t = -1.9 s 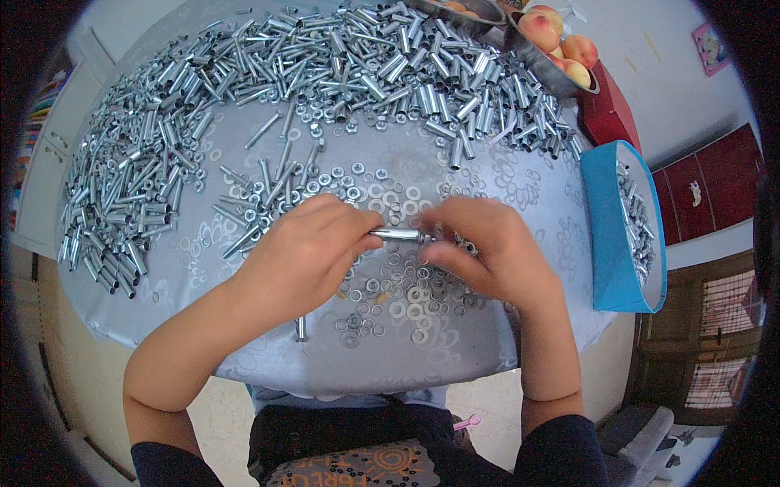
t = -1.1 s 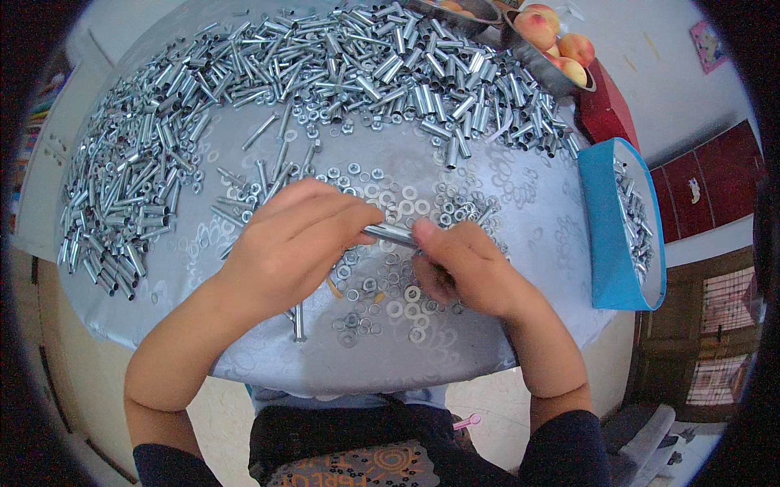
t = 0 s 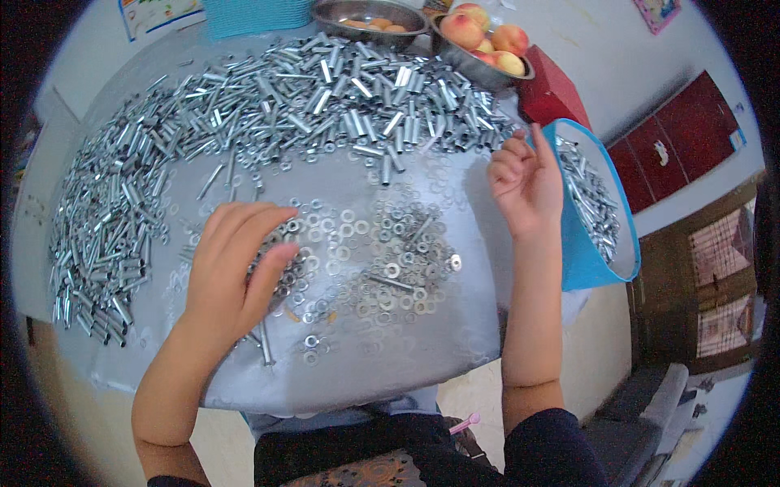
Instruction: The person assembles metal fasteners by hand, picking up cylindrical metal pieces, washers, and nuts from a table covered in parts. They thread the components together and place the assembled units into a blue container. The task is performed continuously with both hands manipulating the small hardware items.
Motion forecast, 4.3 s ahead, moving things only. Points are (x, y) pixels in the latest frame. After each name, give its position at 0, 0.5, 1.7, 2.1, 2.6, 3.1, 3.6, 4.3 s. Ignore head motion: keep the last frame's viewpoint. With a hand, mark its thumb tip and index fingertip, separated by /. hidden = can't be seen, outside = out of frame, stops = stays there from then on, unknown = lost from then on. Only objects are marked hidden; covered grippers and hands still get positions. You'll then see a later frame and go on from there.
long threaded metal bolt: (390, 282) (384, 269) (379, 252) (382, 249) hidden hidden hidden hidden
left hand: (287, 249)/(284, 218) (236, 220)/(228, 225) (187, 226)/(203, 210) (201, 193)/(202, 172) (271, 159)/(253, 110) (292, 120)/(277, 94) (259, 108)/(261, 92) (234, 151)/(231, 126)
right hand: (544, 128)/(522, 134) (383, 276)/(386, 261) (387, 264)/(386, 244) (383, 254)/(375, 239) (381, 255)/(368, 240) (375, 252)/(366, 242) (371, 257)/(364, 248) (371, 261)/(362, 254)

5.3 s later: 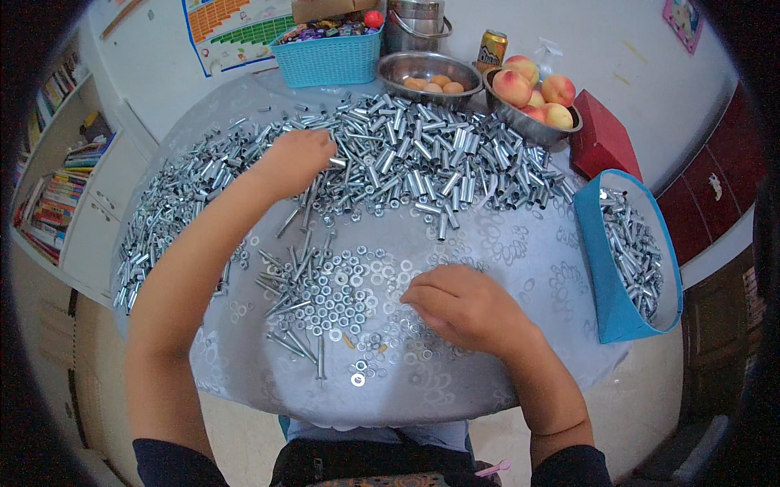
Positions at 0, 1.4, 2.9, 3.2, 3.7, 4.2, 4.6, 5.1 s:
long threaded metal bolt: hidden (427, 313) (466, 280) (471, 277) (466, 276) (467, 276) (481, 270) (484, 267)
left hand: (323, 167)/(324, 156) (355, 189)/(367, 177) (398, 198)/(409, 184) (414, 239)/(408, 230) (406, 218)/(407, 203) (443, 239)/(426, 228) (407, 255)/(396, 239) (434, 227)/(438, 220)
right hand: (420, 307)/(412, 299) (423, 288)/(422, 279) (470, 244)/(473, 231) (479, 239)/(482, 227) (472, 239)/(475, 226) (473, 240)/(476, 230) (491, 234)/(494, 222) (495, 229)/(499, 218)

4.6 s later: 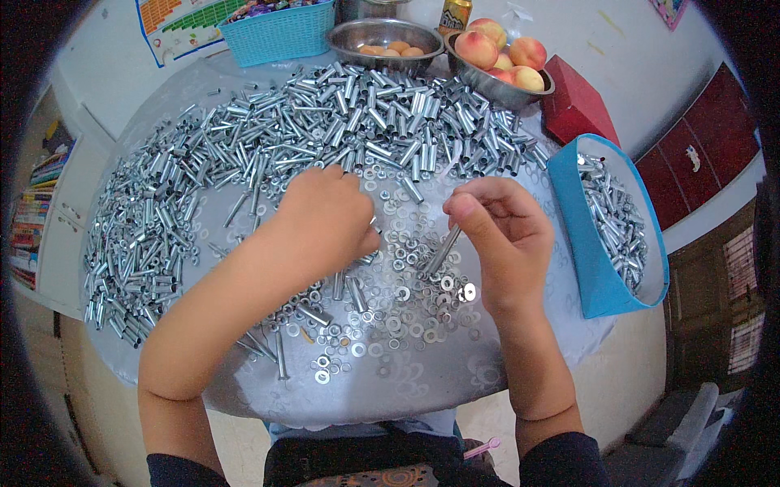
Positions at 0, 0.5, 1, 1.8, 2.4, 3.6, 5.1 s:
long threaded metal bolt: (444, 250) (447, 246) (443, 241) (432, 250) (394, 273) (382, 289) (346, 296)
metal sleeve: hidden hidden hidden hidden (321, 235) (333, 300) (331, 289)
left hand: (362, 235)/(349, 218) (390, 201)/(394, 193) (411, 175)/(400, 153) (428, 176)/(424, 155) (330, 249)/(322, 206) (334, 307)/(326, 296) (307, 274)/(313, 278)
right hand: (453, 206)/(455, 191) (457, 200)/(462, 186) (455, 198)/(457, 183) (434, 208)/(436, 195) (385, 247)/(389, 234) (398, 295)/(411, 276) (401, 277)/(386, 257)

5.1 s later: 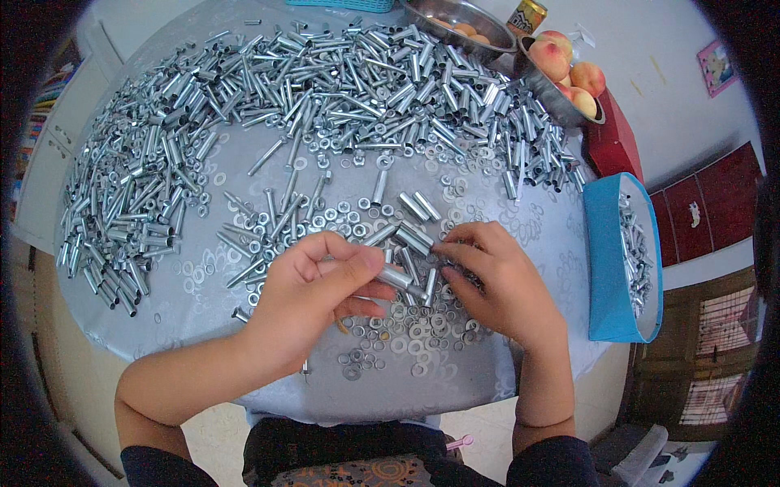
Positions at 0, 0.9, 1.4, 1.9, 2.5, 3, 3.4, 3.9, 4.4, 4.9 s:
long threaded metal bolt: (409, 287) (412, 279) (418, 283) (423, 271) (415, 274) (430, 315) (387, 247) (379, 232) (388, 247) (392, 272)
metal sleeve: (392, 276) (394, 269) (401, 274) (407, 268) (417, 275) (429, 316) (387, 247) (379, 233) (387, 248) (388, 275)
flat metal washer: hidden (428, 284) (434, 290) (439, 270) (436, 273) (443, 300) (392, 231) (382, 215) (395, 232) (412, 262)
left hand: (370, 255)/(369, 259) (368, 252)/(368, 256) (376, 257)/(375, 258) (376, 258)/(376, 261) (387, 274)/(377, 272) (420, 346)/(420, 327) (387, 274)/(389, 264) (379, 253)/(380, 251) (385, 273)/(381, 260) (389, 296)/(385, 271)
right hand: (453, 272)/(443, 247) (430, 289)/(436, 272) (436, 300)/(442, 278) (439, 285)/(447, 261) (437, 286)/(441, 263) (436, 318)/(433, 284) (417, 321)/(405, 263) (430, 335)/(423, 318) (428, 327)/(426, 315) (435, 299)/(433, 284)

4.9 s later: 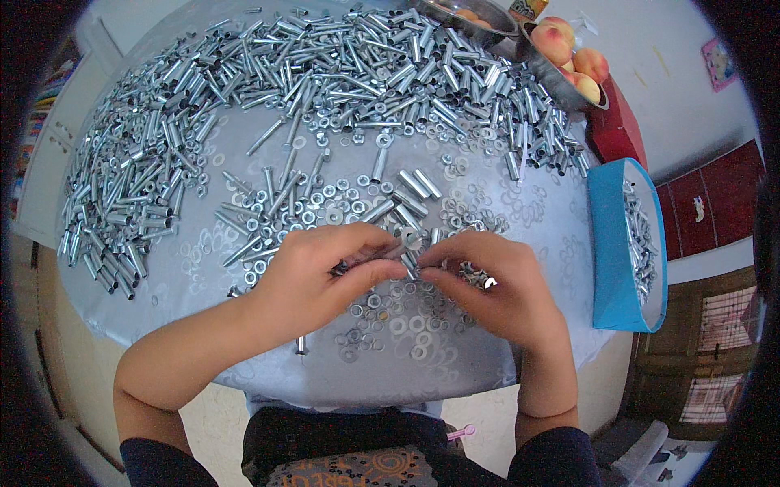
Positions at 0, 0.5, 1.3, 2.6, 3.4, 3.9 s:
long threaded metal bolt: (390, 251) (393, 233) (402, 261) (395, 242) (392, 232) (391, 221)
metal sleeve: (386, 253) (388, 238) (393, 262) (388, 244) (386, 236) (388, 226)
flat metal washer: (411, 240) (404, 223) (416, 260) (406, 236) (400, 225) (398, 212)
small spring washer: (420, 265) (425, 263) (432, 258) (408, 236) (401, 223) (399, 210)
left hand: (387, 275)/(383, 249) (390, 267)/(383, 237) (392, 283)/(392, 256) (394, 265)/(384, 239) (386, 259)/(380, 239) (386, 248)/(378, 237)
right hand: (434, 277)/(432, 262) (422, 301)/(406, 281) (439, 264)/(443, 249) (433, 279)/(422, 249) (415, 304)/(405, 282) (387, 325)/(373, 306)

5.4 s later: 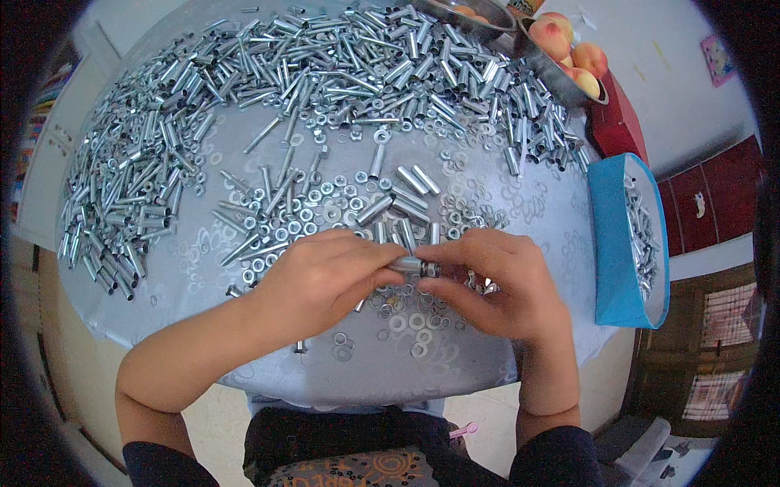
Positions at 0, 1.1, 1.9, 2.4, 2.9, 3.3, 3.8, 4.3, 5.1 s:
long threaded metal bolt: (405, 264) (411, 259) (402, 267) (404, 298) (401, 282) (389, 263) (388, 272) (391, 287) (392, 300)
metal sleeve: (405, 264) (411, 259) (404, 267) (404, 298) (400, 282) (387, 263) (387, 272) (390, 287) (392, 300)
flat metal washer: (423, 268) (430, 259) (428, 264) (423, 299) (417, 284) (421, 267) (419, 271) (422, 286) hidden
metal hex nut: (431, 269) (437, 258) (437, 264) (429, 300) (425, 285) (430, 268) (425, 271) (428, 285) hidden
left hand: (390, 286)/(402, 252) (385, 280)/(405, 249) (392, 289)/(386, 269) (390, 309)/(374, 295) (388, 296)/(367, 284) (398, 282)/(371, 267) (394, 298)/(374, 271) (395, 309)/(375, 278) (399, 322)/(379, 291)
right hand: (431, 293)/(424, 251) (427, 281)/(432, 239) (420, 292)/(426, 258) (409, 320)/(417, 285) (408, 313)/(415, 277) (413, 293)/(423, 256) (414, 290)/(417, 258) (418, 309)/(419, 277) (418, 311)/(417, 286)

